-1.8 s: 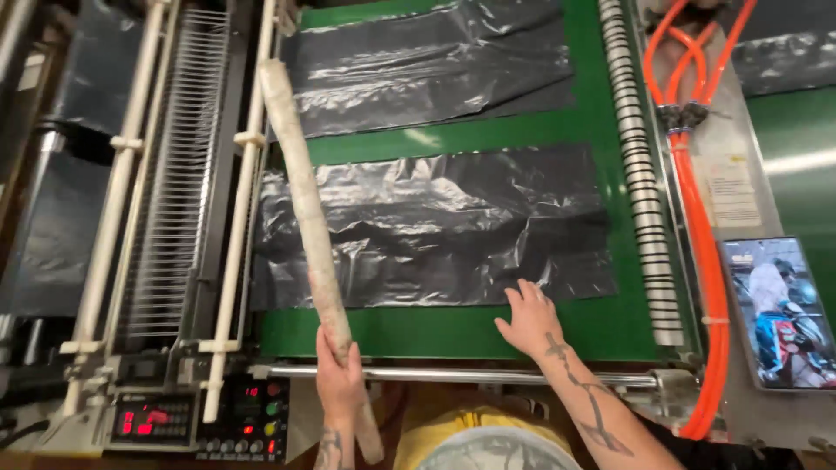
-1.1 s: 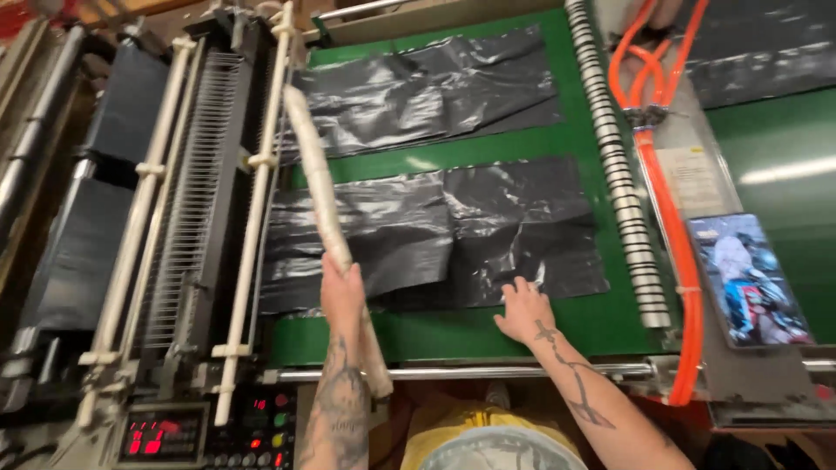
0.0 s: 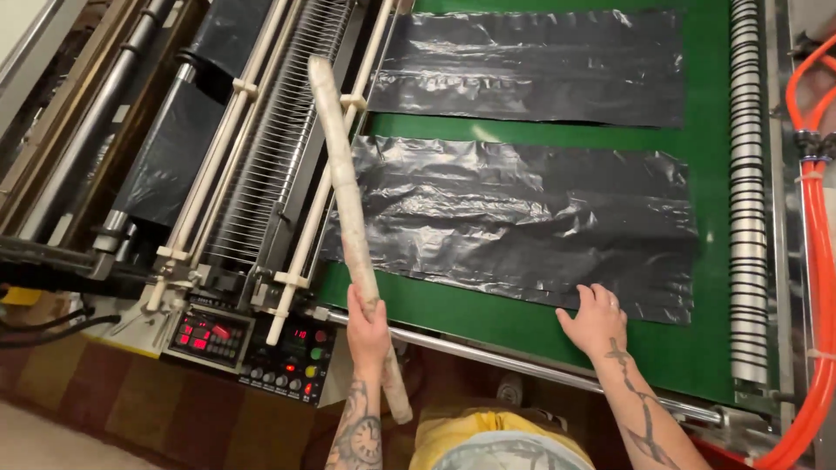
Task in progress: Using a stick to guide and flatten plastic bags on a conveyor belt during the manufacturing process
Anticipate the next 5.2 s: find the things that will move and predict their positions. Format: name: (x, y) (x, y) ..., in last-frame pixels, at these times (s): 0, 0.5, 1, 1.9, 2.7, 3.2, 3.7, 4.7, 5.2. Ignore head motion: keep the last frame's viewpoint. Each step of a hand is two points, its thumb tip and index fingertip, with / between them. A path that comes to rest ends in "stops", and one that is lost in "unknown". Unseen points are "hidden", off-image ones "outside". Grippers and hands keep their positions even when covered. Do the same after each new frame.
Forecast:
long white wrapped stick: (354, 240) (353, 193) (575, 227) (330, 225) (572, 225) (353, 207) (334, 218) (453, 216) (345, 221)
left hand: (382, 303)/(352, 286) (382, 247)/(354, 230) (570, 260)/(557, 226) (360, 307)/(331, 292) (562, 266)/(548, 230) (368, 299)/(341, 277) (358, 289)/(328, 270) (436, 285)/(423, 250) (372, 289)/(343, 273)
right hand: (560, 311)/(580, 290) (557, 316)/(575, 292) (562, 314)/(576, 303) (555, 318)/(572, 294) (571, 313)/(579, 317) (556, 318)/(569, 300) (556, 314)/(568, 297) (566, 308)/(576, 297) (552, 321)/(567, 293)

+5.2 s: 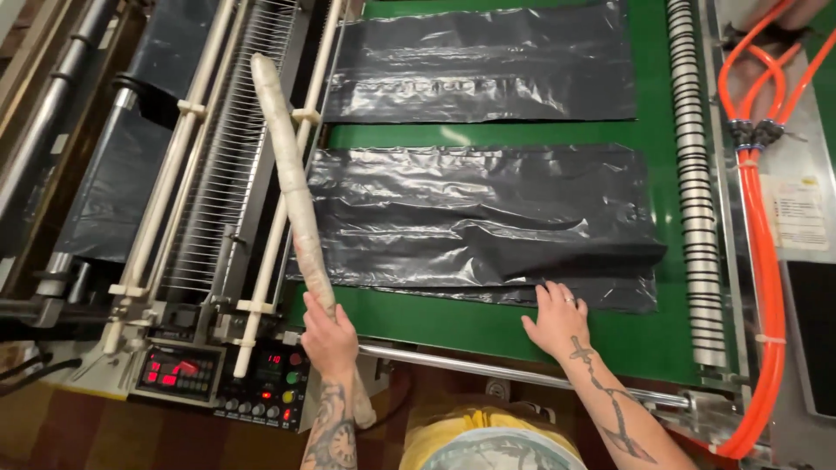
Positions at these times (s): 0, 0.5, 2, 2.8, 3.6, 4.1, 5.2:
long white wrapped stick: (306, 240) (396, 223) (343, 239) (423, 235) (311, 246) (536, 233) (327, 246)
left hand: (341, 306)/(308, 294) (413, 256)/(386, 233) (359, 285)/(333, 265) (400, 308)/(389, 275) (333, 305)/(305, 287) (539, 256)/(522, 229) (348, 305)/(320, 285)

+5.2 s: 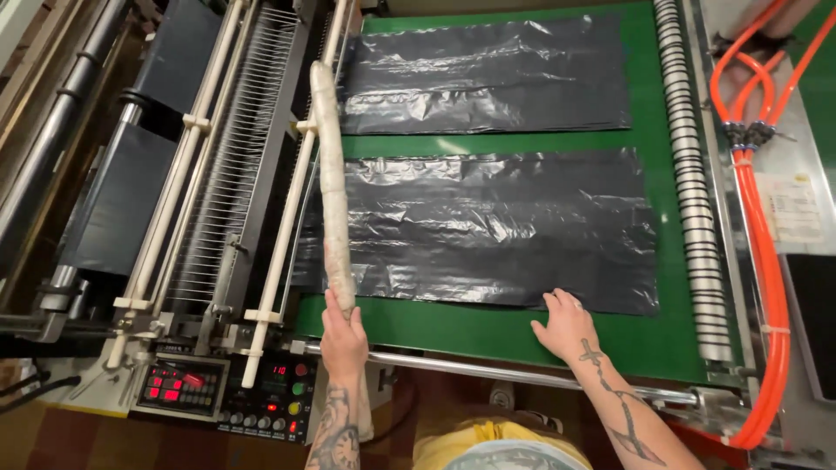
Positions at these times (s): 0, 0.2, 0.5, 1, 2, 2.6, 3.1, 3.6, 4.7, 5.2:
long white wrapped stick: (337, 251) (357, 248) (517, 232) (434, 248) (350, 235) (362, 236) (364, 231) (369, 230) (507, 247) (340, 232)
left hand: (358, 310)/(330, 290) (371, 288)/(344, 268) (524, 259)/(504, 230) (428, 307)/(411, 275) (377, 327)/(346, 309) (379, 327)/(351, 306) (380, 325)/(353, 305) (383, 325)/(357, 304) (503, 282)/(495, 253) (367, 328)/(338, 307)
right hand: (535, 325)/(547, 298) (532, 324)/(545, 298) (541, 328)/(550, 302) (546, 267)/(572, 253) (555, 321)/(598, 302) (534, 357)/(539, 344) unknown

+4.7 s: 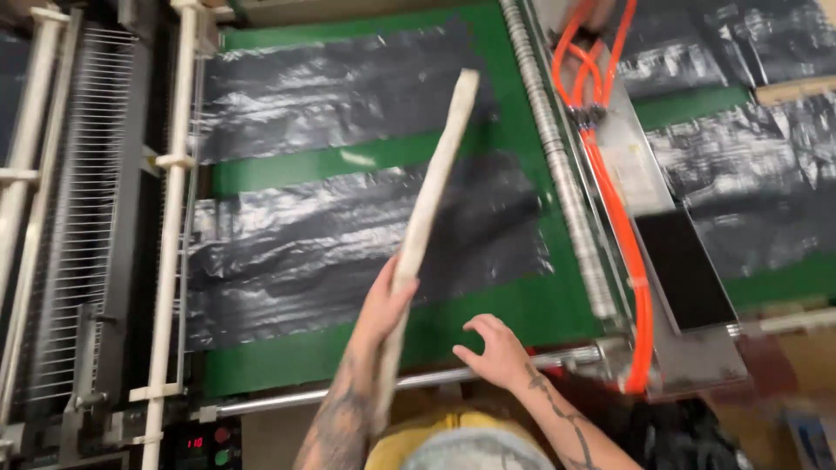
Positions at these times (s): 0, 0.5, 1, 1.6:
long white wrapped stick: (411, 248) (230, 272) (229, 244) (254, 246)
left hand: (414, 284)/(402, 257) (285, 367)/(246, 354) (284, 369)/(255, 347) (286, 284)/(249, 260)
right hand: (456, 347)/(464, 330) (435, 320)/(444, 286) (439, 322)/(450, 283) (445, 321)/(453, 301)

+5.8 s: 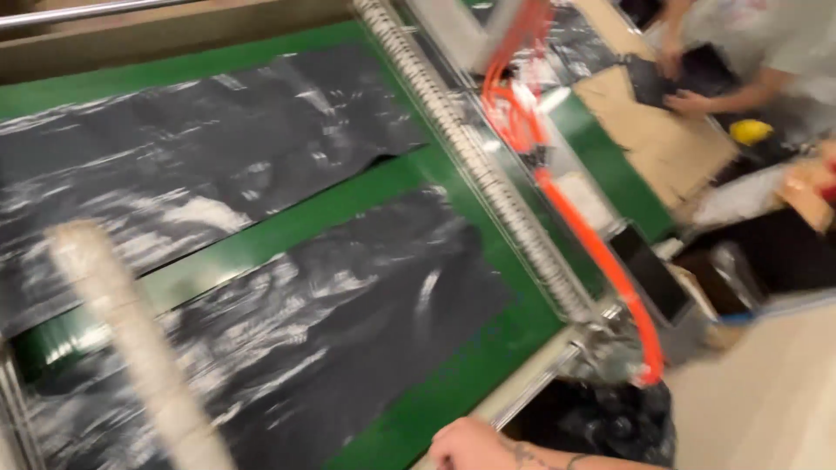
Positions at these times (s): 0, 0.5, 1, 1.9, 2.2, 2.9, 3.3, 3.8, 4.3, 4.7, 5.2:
long white wrapped stick: hidden hidden outside (272, 266) (398, 231) (299, 432) (247, 458) outside (363, 300) (337, 358) outside
right hand: outside (627, 358)/(634, 349) (626, 341)/(626, 314) unknown

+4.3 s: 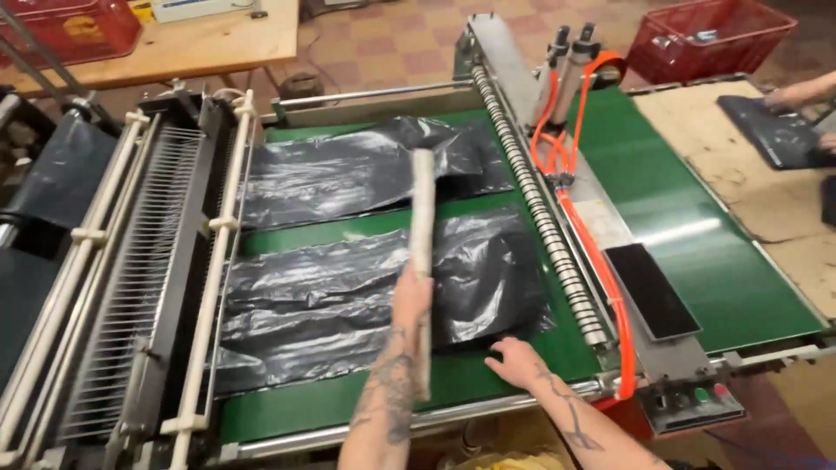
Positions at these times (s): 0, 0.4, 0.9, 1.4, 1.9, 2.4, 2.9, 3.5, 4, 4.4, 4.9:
long white wrapped stick: (421, 272) (389, 302) (239, 350) (276, 304) (421, 300) (276, 309) (232, 301) (474, 240) (321, 343) (270, 342) (379, 248)
left hand: (427, 280)/(421, 265) (385, 352)/(371, 326) (268, 399)/(238, 390) (294, 323)/(270, 313) (428, 307)/(417, 284) (297, 418)/(267, 403) (260, 357)/(226, 343) (480, 270)/(465, 247) (332, 429)/(309, 405) (308, 401)/(274, 390) (388, 280)/(372, 259)
right hand: (486, 359)/(491, 347) (487, 348)/(491, 343) (489, 360)/(495, 337) (487, 363)/(491, 339) (494, 363)/(497, 347) (481, 350)/(480, 329) (471, 360)/(476, 334) (475, 358)/(477, 344) (473, 338)/(476, 332) (472, 358)/(480, 337) (474, 359)/(479, 347)

